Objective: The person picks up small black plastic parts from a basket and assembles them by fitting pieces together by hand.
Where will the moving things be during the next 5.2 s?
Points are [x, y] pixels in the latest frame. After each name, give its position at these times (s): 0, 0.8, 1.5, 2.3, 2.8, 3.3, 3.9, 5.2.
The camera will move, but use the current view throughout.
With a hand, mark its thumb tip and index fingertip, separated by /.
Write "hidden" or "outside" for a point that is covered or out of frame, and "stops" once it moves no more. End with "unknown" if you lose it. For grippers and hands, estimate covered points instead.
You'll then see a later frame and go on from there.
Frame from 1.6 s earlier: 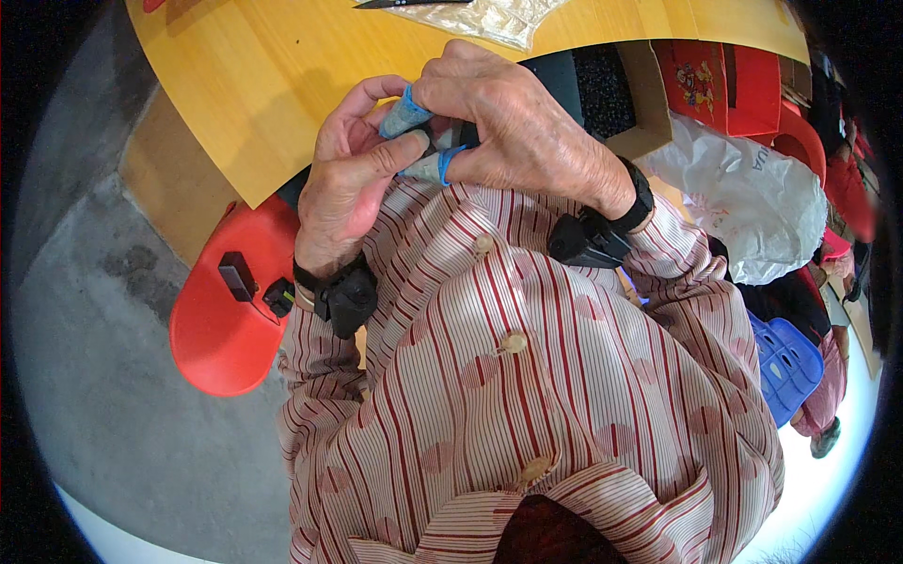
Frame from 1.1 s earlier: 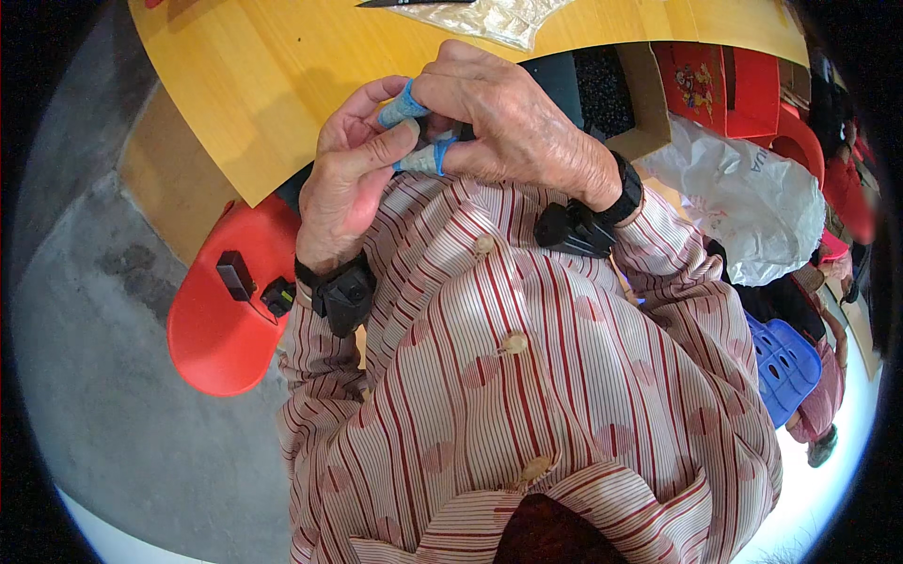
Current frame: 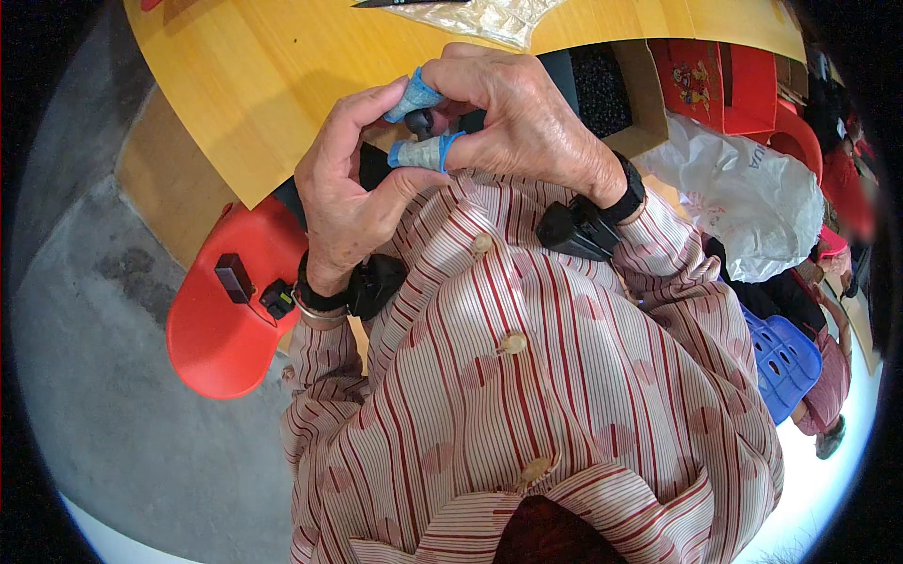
left hand: [450, 179]/[398, 88] [401, 139]/[390, 86] [419, 132]/[412, 93] [405, 131]/[413, 96] [405, 137]/[406, 88] [392, 144]/[386, 91] [407, 145]/[411, 89] [415, 145]/[397, 77]
right hand: [426, 151]/[434, 109] [441, 145]/[431, 108] [447, 151]/[428, 112] [458, 152]/[440, 119] [446, 157]/[439, 113] [442, 158]/[430, 115] [455, 160]/[448, 127] [444, 145]/[440, 105]

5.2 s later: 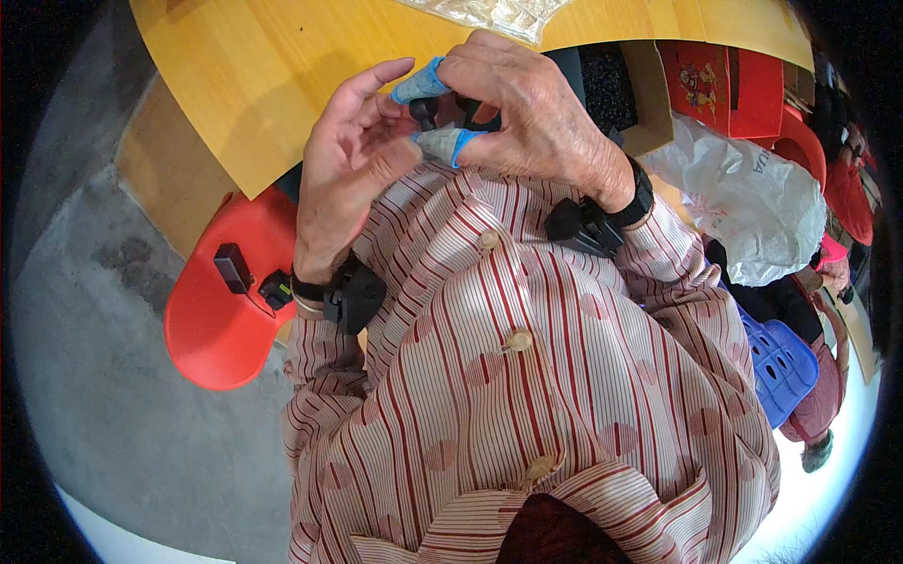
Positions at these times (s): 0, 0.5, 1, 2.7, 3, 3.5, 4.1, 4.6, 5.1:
round black plastic cap: [422, 109] [424, 123] [433, 125] [417, 88] [415, 87] [418, 87] [428, 78] [417, 96] [427, 119]
left hand: [420, 138]/[403, 69] [460, 178]/[419, 77] [424, 159]/[424, 90] [423, 86]/[417, 68] [424, 90]/[420, 68] [416, 95]/[420, 71] [426, 118]/[403, 45] [442, 140]/[411, 62] [452, 166]/[417, 81]
right hand: [450, 139]/[447, 98] [447, 158]/[451, 110] [449, 158]/[428, 129] [478, 72]/[423, 86] [464, 73]/[420, 85] [461, 78]/[422, 87] [423, 111]/[438, 80] [421, 146]/[448, 95] [429, 173]/[468, 113]

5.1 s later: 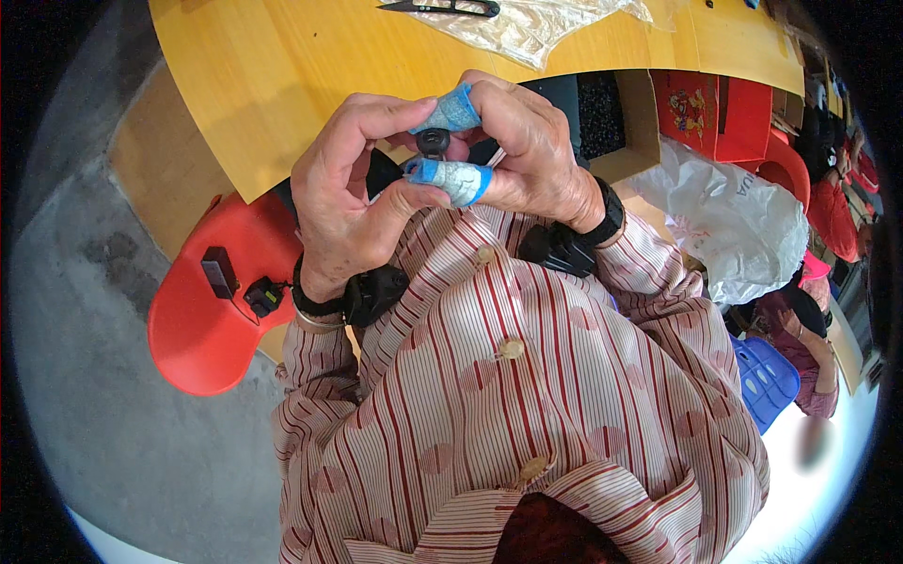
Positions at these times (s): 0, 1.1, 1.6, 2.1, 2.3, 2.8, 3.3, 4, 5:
round black plastic cap: [433, 141] hidden hidden hidden hidden hidden hidden hidden [568, 26]
left hand: [454, 187]/[428, 105] [425, 140]/[446, 116] [433, 118]/[444, 95] [424, 94]/[433, 70] [416, 87]/[424, 61] [434, 57]/[451, 37] [452, 42]/[483, 15] [527, 28]/outside outside
right hand: [431, 191]/[471, 137] [436, 158]/[450, 135] [450, 118]/[428, 113] [445, 88]/[426, 101] [443, 79]/[422, 92] [459, 59]/[435, 63] [495, 45]/[462, 38] [572, 32]/[541, 26] [553, 45]/[548, 22]

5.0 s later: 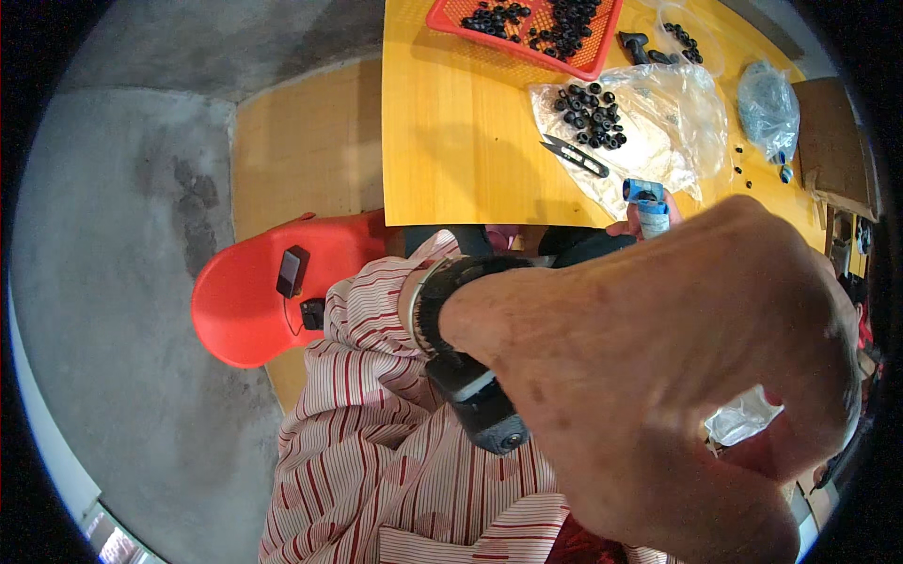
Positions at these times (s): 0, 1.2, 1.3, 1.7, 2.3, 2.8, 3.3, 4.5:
round black plastic cap: [645, 196] [629, 190] [628, 190] [623, 191] [618, 204] [608, 204] hidden hidden
left hand: [691, 497]/[715, 417] [742, 502]/[748, 432] [736, 456]/[736, 383] [609, 260]/[630, 159] [625, 268]/[644, 179] [621, 254]/[630, 173] [594, 209]/[594, 171] [571, 217]/[566, 179]
right hand: [632, 208]/[633, 189] [627, 200]/[619, 177] [612, 191]/[612, 167] [598, 217]/[621, 190] [597, 242]/[619, 207] [592, 247]/[613, 209] [577, 235]/[591, 199] [570, 238]/[580, 209]

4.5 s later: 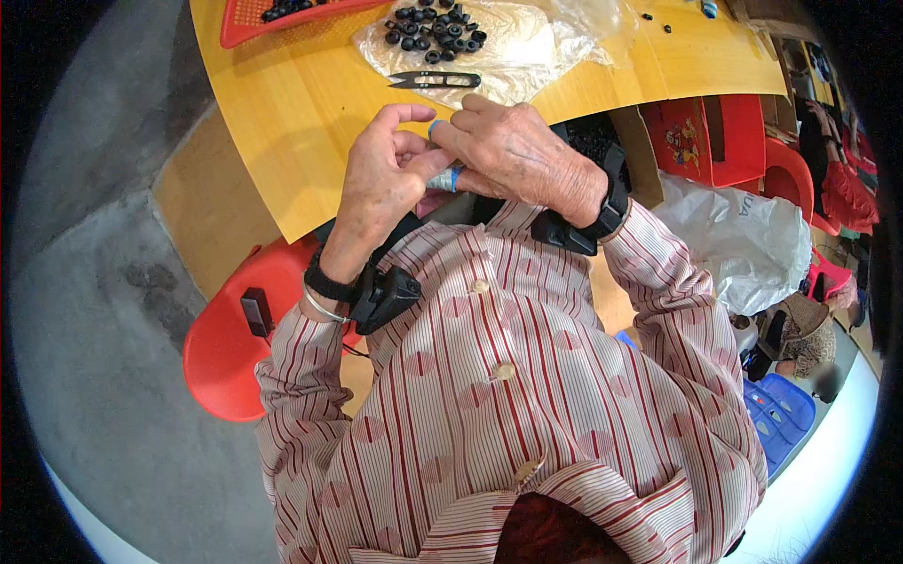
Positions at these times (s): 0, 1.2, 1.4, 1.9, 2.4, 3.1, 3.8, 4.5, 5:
round black plastic cap: hidden hidden [443, 155] [443, 163] [444, 163] [447, 144] [450, 129] hidden hidden
left hand: [448, 155]/[429, 115] [447, 163]/[438, 132] [450, 180]/[441, 125] [463, 205]/[461, 126] [462, 199]/[465, 128] [434, 178]/[454, 169] [445, 134]/[445, 125] [456, 138]/[436, 106] [450, 143]/[432, 112]
right hand: [462, 176]/[454, 141] [461, 185]/[451, 150] [458, 179]/[454, 144] [450, 191]/[447, 148] [448, 195]/[443, 155] [464, 192]/[440, 197] [460, 92]/[470, 79] [367, 99]/[377, 81] [365, 102]/[381, 87]

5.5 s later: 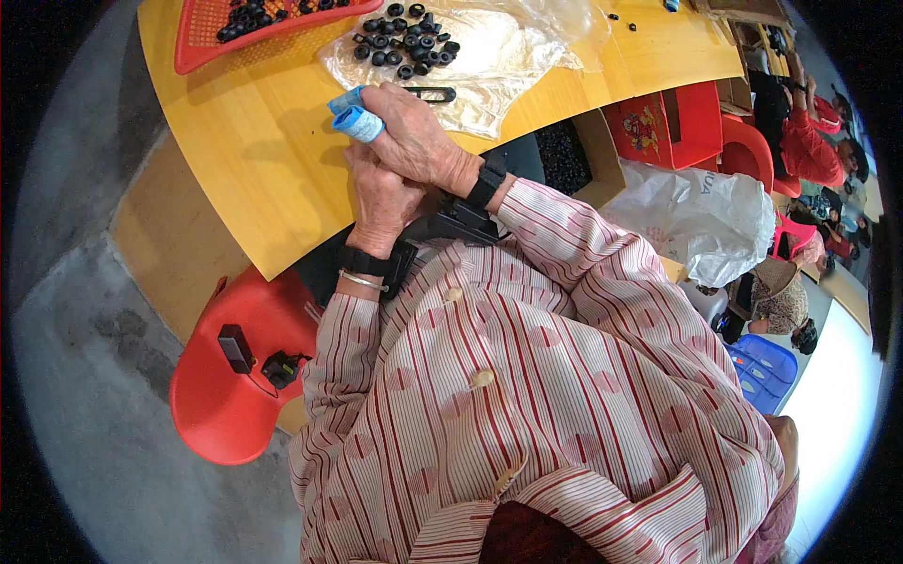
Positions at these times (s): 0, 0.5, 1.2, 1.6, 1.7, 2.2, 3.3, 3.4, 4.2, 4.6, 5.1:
round black plastic cap: hidden hidden hidden [411, 145] [400, 135] [401, 147] [445, 172] [446, 172] [425, 169] [408, 171] [406, 165]
small black plastic insert: hidden hidden hidden hidden hidden hidden hidden hidden [482, 105] [508, 35] hidden
left hand: [428, 168]/[410, 136] [433, 174]/[408, 140] [422, 160]/[412, 138] [412, 154]/[408, 139] [396, 142]/[397, 133] [385, 146]/[402, 136] [443, 176]/[439, 156] [442, 177]/[439, 156] [427, 181]/[427, 155] [412, 182]/[407, 159] [409, 176]/[404, 153]
right hand: [347, 130]/[352, 111] [347, 134]/[348, 114] [371, 105]/[370, 93] [397, 66]/[379, 69] [420, 63]/[396, 58] [433, 127]/[404, 101] [465, 167]/[437, 130] [463, 168]/[436, 133] [500, 113]/[478, 70] [509, 44]/[505, 25] [506, 32]/[491, 14]

